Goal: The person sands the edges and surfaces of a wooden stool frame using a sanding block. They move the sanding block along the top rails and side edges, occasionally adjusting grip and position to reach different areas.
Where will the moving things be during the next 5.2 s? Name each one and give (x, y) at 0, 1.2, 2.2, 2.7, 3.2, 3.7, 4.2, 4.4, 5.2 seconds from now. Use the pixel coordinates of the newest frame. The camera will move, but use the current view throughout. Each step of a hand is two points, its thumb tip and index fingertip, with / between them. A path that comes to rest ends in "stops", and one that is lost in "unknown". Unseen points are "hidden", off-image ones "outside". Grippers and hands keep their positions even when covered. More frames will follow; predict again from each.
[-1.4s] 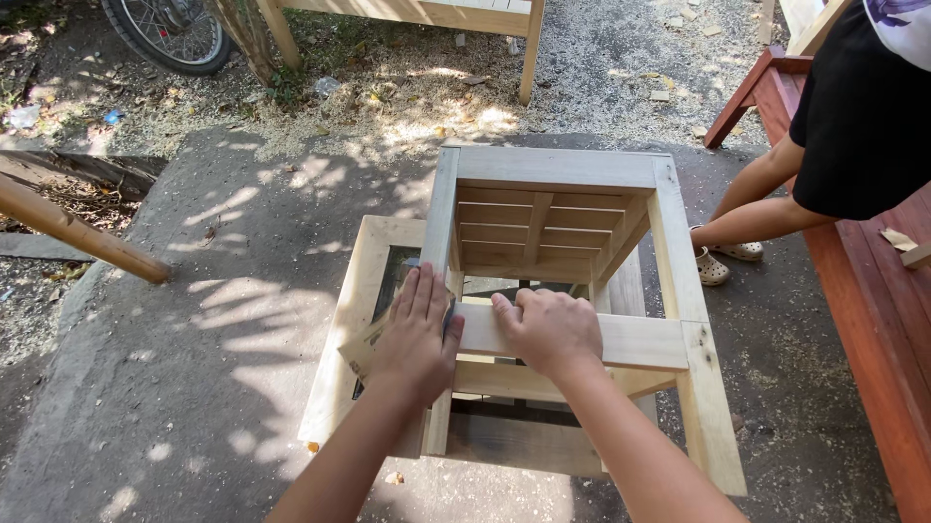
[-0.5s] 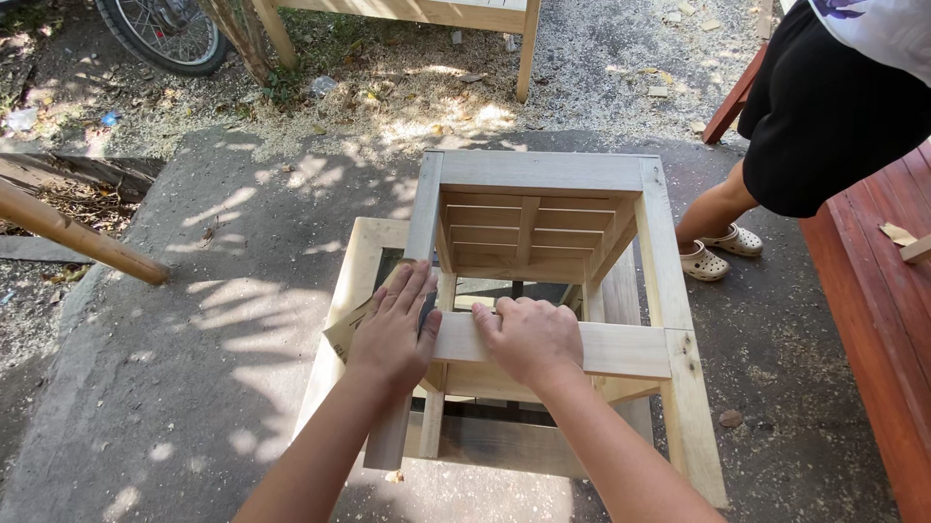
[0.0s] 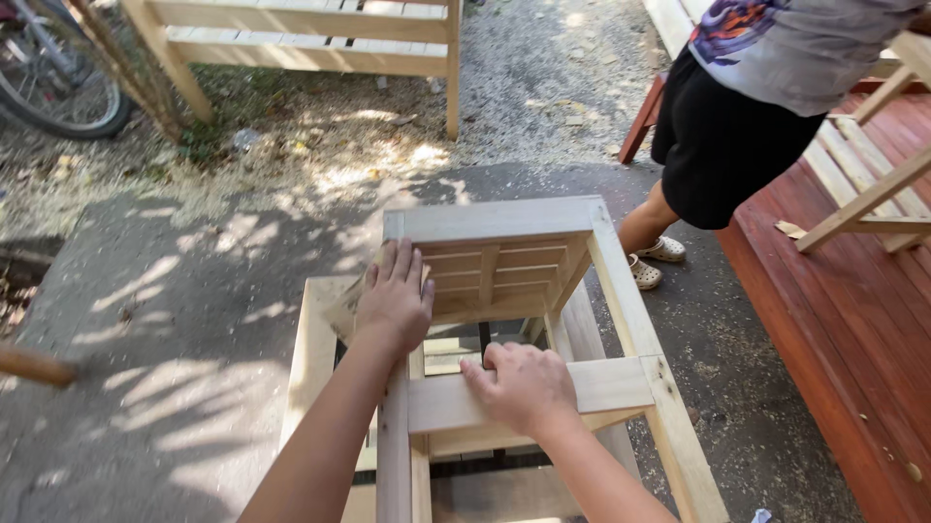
sandpaper sheet: (346, 308) (431, 351) (441, 319) (437, 301) (442, 303) (440, 321) (444, 306) (450, 306) (539, 350)
wooden stool frame: (512, 331) (525, 351) (542, 354) (537, 352) (538, 353) (536, 351) (536, 347) (534, 340) (524, 309)
left hand: (429, 281)/(415, 248) (399, 291)/(388, 300) (404, 298)/(396, 288) (405, 296)/(397, 284) (403, 297)/(398, 286) (403, 294)/(399, 280) (406, 286)/(405, 272) (412, 280)/(404, 269) (424, 355)/(399, 324)
right hand: (466, 363)/(492, 373) (420, 308)/(390, 329) (429, 308)/(394, 326) (422, 291)/(384, 310) (427, 299)/(388, 319) (428, 306)/(399, 319) (434, 300)/(396, 314) (441, 289)/(407, 304) (518, 392)/(513, 340)

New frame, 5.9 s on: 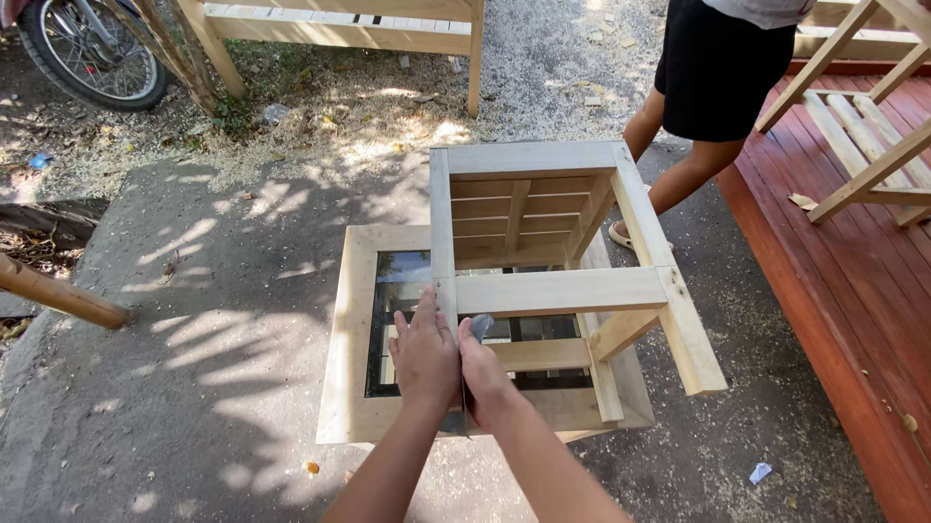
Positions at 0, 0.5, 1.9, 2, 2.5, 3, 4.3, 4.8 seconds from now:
sandpaper sheet: (476, 334) (475, 420) (470, 431) (474, 435) (477, 428) (481, 419) (488, 426) (603, 334)
left hand: (444, 317)/(428, 290) (448, 311)/(436, 281) (456, 317)/(444, 287) (455, 317)/(444, 287) (457, 321)/(445, 289) (457, 321)/(445, 291) (457, 320)/(440, 290) (494, 332)/(481, 284)
right hand: (469, 325)/(430, 339) (479, 345)/(442, 351) (486, 342)/(449, 352) (485, 349)/(448, 356) (487, 333)/(447, 339) (487, 325)/(446, 333) (500, 350)/(458, 360) (632, 311)/(607, 313)

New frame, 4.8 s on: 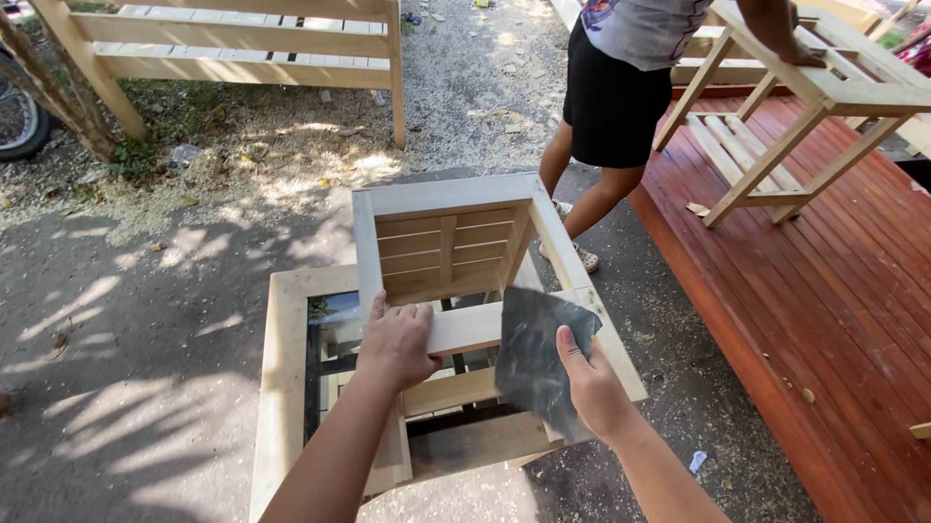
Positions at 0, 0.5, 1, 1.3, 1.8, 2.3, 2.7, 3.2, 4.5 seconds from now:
sandpaper sheet: (541, 354) (526, 319) (513, 333) (425, 354) (418, 311) (436, 310) (427, 321) (406, 329) (481, 308)
left hand: (438, 366)/(420, 319) (463, 345)/(434, 320) (390, 326)/(367, 310) (377, 355)/(351, 365) (379, 340)/(340, 348) (373, 343)/(343, 347) (377, 344)/(349, 349) (378, 347)/(350, 349) (382, 339)/(354, 342)
right hand: (564, 330)/(543, 334) (489, 357)/(480, 307) (499, 318)/(499, 310) (442, 390)/(416, 321) (428, 328)/(437, 334) (412, 323)/(422, 338) (419, 334)/(424, 346) (404, 336)/(428, 337) (476, 307)/(497, 318)

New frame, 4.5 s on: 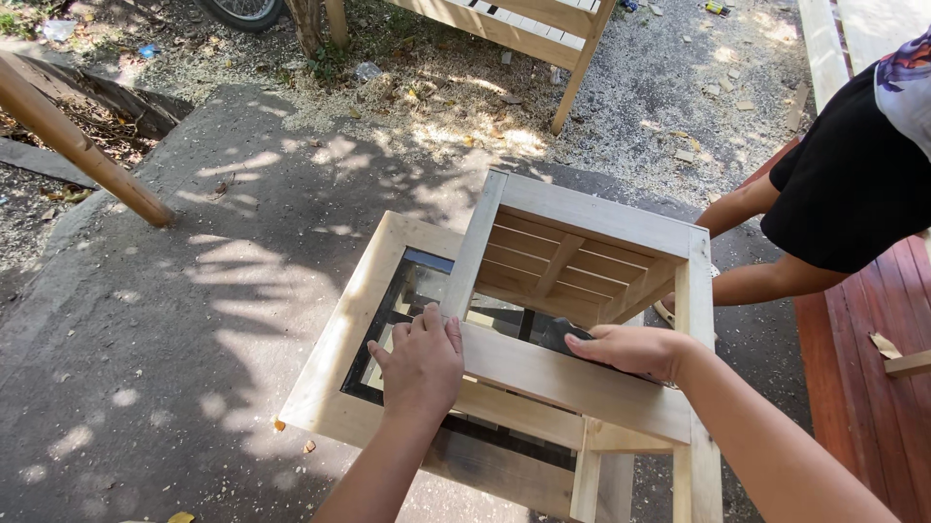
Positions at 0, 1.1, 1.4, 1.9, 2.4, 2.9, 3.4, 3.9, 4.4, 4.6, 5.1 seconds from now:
sandpaper sheet: (564, 337) (545, 350) (531, 372) (534, 338) (575, 355) (529, 339) (554, 348) (574, 364) (596, 376) (537, 352) (529, 350)
left hand: (454, 321)/(428, 309) (453, 316)/(436, 319) (449, 309)/(431, 307) (444, 338)/(413, 324) (448, 338)/(416, 317) (444, 336)/(409, 312) (453, 335)/(447, 295) (463, 330)/(448, 291) stops
right hand: (560, 335)/(576, 355) (556, 362)/(545, 346) (527, 428)/(498, 392) (471, 374)/(475, 291) (479, 368)/(497, 323) (492, 364)/(489, 314) (515, 365)/(505, 319) (546, 383)/(530, 332) (554, 388)/(544, 337) (487, 375)/(483, 327) (480, 373)/(468, 324)

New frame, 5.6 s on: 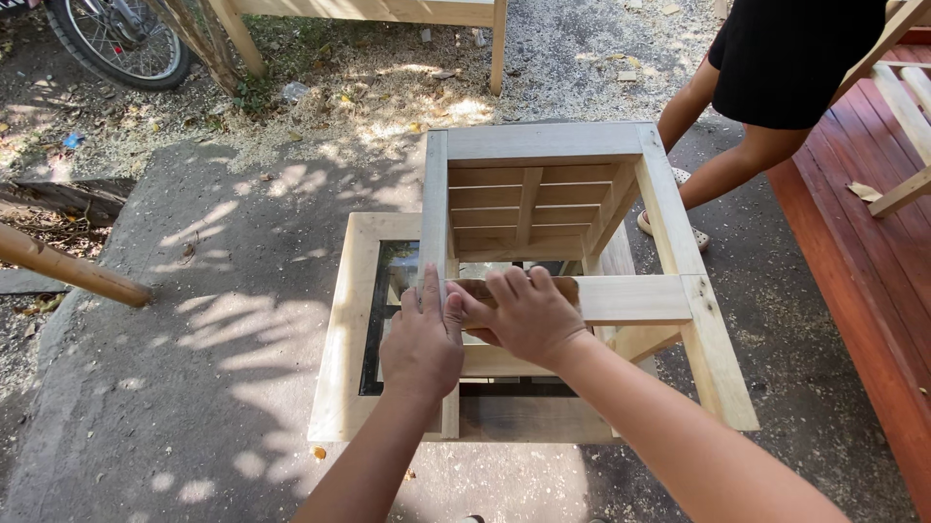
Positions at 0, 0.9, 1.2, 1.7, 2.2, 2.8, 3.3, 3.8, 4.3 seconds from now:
sandpaper sheet: (512, 301) (542, 300) (603, 301) (603, 299) (612, 299) (609, 298) (599, 300) (583, 299) (596, 299)
left hand: (457, 297)/(427, 265) (463, 296)/(430, 266) (465, 299)/(431, 266) (465, 298)/(430, 266) (472, 298)/(433, 265) (477, 290)/(435, 257) stops
right hand: (487, 334)/(465, 292) (516, 327)/(501, 280) (568, 321)/(544, 285) (549, 327)/(538, 275) (550, 329)/(547, 271) (587, 328)/(570, 271) (660, 310)/(597, 262) (600, 334)/(586, 259) (629, 328)/(610, 257)

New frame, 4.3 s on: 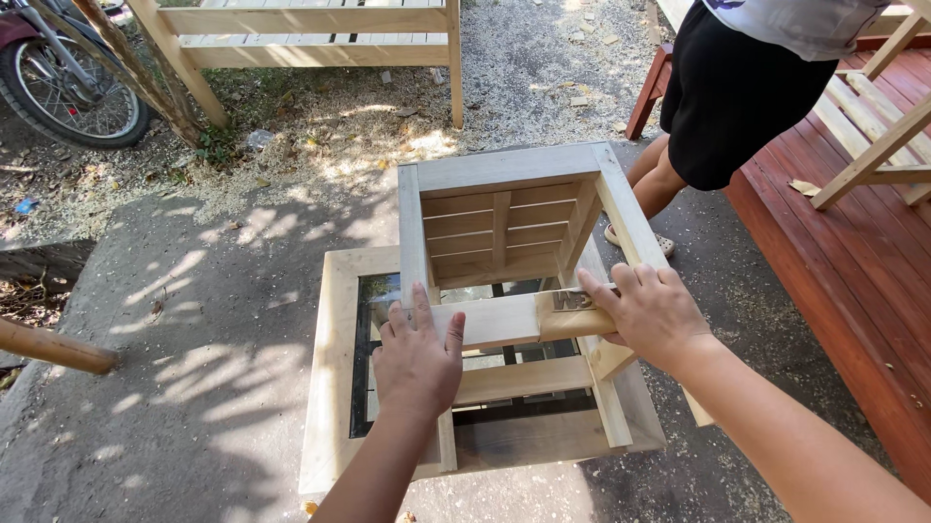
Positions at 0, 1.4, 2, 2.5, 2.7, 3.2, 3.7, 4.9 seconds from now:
sandpaper sheet: (576, 312) (628, 285) (613, 311) (613, 278) (628, 367) (713, 403) (724, 400) (738, 428)
wooden stool frame: (524, 270) (514, 270) (496, 274) (491, 279) (490, 281) (490, 279) (494, 270) (503, 269)
left hand: (458, 316)/(412, 286) (466, 315)/(440, 274) (534, 319)/(495, 308) (565, 301)/(538, 308) (571, 304)/(545, 316) (573, 297)/(547, 309) (570, 342)/(521, 290) (592, 336)/(537, 296)
right hand: (611, 337)/(584, 271) (629, 266)/(651, 220) (616, 377)/(616, 285) (595, 282)/(621, 245) (624, 387)/(637, 335) (630, 415)/(648, 351) (631, 382)/(651, 329) (648, 382)/(670, 316)

